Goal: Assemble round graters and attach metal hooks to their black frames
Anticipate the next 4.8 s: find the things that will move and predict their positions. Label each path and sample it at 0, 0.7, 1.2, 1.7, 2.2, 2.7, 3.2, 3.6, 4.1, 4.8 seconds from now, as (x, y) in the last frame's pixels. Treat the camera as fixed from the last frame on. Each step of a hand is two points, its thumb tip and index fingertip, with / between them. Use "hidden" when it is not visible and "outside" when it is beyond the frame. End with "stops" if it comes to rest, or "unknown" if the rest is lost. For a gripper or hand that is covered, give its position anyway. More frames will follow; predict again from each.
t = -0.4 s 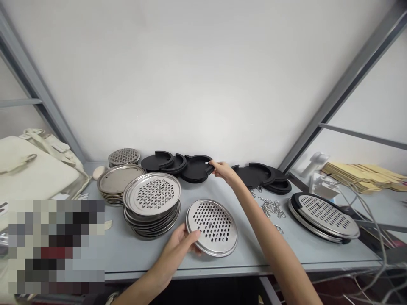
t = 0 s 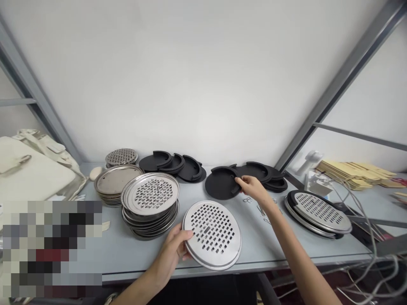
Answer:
round perforated metal grater: (212, 234) (213, 223) (212, 223) (214, 217) (214, 216) (213, 218) (213, 219) (213, 218) (212, 217) (210, 215)
round black plastic frame: (223, 183) (227, 210) (226, 211) (221, 213) (218, 214) (217, 215) (214, 217) (214, 217) (214, 215) (212, 214)
left hand: (194, 230)/(196, 227) (206, 229)/(201, 220) (203, 249)/(190, 210) (209, 240)/(194, 206) (211, 238)/(195, 204) (211, 241)/(194, 208) (205, 237)/(196, 220) (206, 238)/(196, 220) (203, 240)/(203, 221) (198, 237)/(209, 229)
right hand: (235, 179)/(242, 187) (237, 210)/(235, 208) (238, 209)/(233, 207) (236, 210)/(231, 206) (235, 212)/(229, 211) (232, 212)/(228, 206) (232, 207)/(226, 202) (231, 206)/(224, 201) (231, 206)/(223, 201) (254, 202)/(251, 200)

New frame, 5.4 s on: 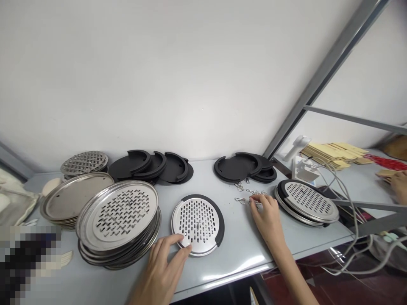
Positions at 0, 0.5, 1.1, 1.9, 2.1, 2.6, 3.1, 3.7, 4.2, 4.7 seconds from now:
round perforated metal grater: (196, 225) (196, 225) (196, 225) (196, 225) (196, 225) (202, 216) hidden hidden hidden hidden
round black plastic frame: (199, 223) (199, 223) (199, 223) (199, 223) (199, 223) (207, 210) (197, 231) stops
small metal hook: hidden hidden hidden (250, 183) (224, 204) hidden hidden hidden hidden hidden
left hand: (178, 254)/(191, 247) (179, 261)/(192, 254) (179, 259)/(191, 255) (181, 261)/(193, 255) (182, 259)/(190, 255) (183, 262)/(194, 254) (178, 266)/(185, 256) (185, 265)/(196, 249) (188, 267)/(198, 252) (188, 265)/(198, 251)
right hand: (253, 200)/(250, 201) (253, 190)/(251, 190) (250, 190)/(250, 191) (251, 187)/(249, 188) (223, 198)/(227, 211) (220, 210)/(232, 217) (212, 249)/(206, 254) (221, 258)/(213, 263) (224, 257)/(213, 257) (237, 237)/(228, 237)

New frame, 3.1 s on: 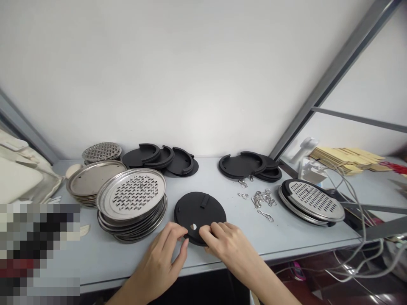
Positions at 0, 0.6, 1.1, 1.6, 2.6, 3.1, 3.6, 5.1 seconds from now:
round black plastic frame: (200, 217) (202, 217) (201, 217) (202, 217) (199, 226) (200, 226) (196, 226) (196, 226)
left hand: (182, 242)/(188, 234) (188, 243)/(199, 230) (191, 245)/(200, 234) (190, 244)/(201, 233) (169, 247)/(186, 238) (211, 218)/(206, 214) (209, 213)/(211, 212) (218, 211)/(217, 211)
right hand: (214, 233)/(208, 236) (222, 242)/(214, 244) (225, 242)/(214, 240) (238, 224)/(229, 224) (221, 204)/(220, 210) (224, 204)/(220, 202) (228, 203)/(226, 198) (222, 215)/(217, 211)

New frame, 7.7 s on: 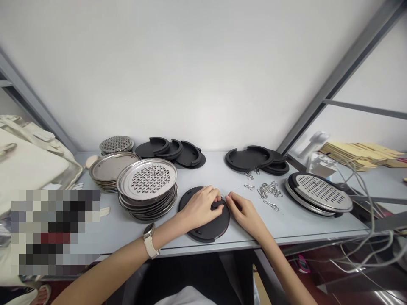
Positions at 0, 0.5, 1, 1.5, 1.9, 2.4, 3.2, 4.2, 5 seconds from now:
left hand: (221, 207)/(220, 204) (222, 206)/(227, 200) (222, 205)/(227, 199) (221, 205)/(228, 200) (221, 205)/(227, 201) (222, 205)/(228, 200) (222, 205)/(225, 199) (223, 205)/(231, 193) (223, 207)/(227, 196)

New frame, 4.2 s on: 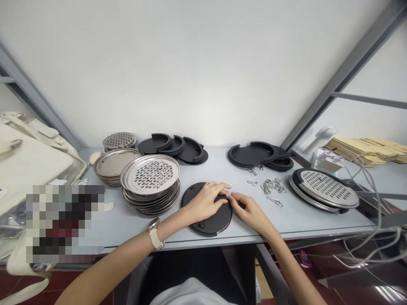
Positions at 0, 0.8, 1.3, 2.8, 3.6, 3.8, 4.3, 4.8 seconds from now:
left hand: (226, 201)/(234, 189) (226, 202)/(230, 192) (227, 202)/(231, 194) (226, 203)/(230, 197) (226, 203)/(229, 197) (224, 200)/(229, 196) (227, 204)/(231, 199) (228, 204)/(225, 202)
right hand: (229, 198)/(236, 209) (229, 198)/(235, 210) (229, 199)/(238, 211) (229, 199)/(236, 211) (229, 198)/(234, 208) (230, 197)/(238, 208) (229, 198)/(227, 206) (230, 200)/(237, 210)

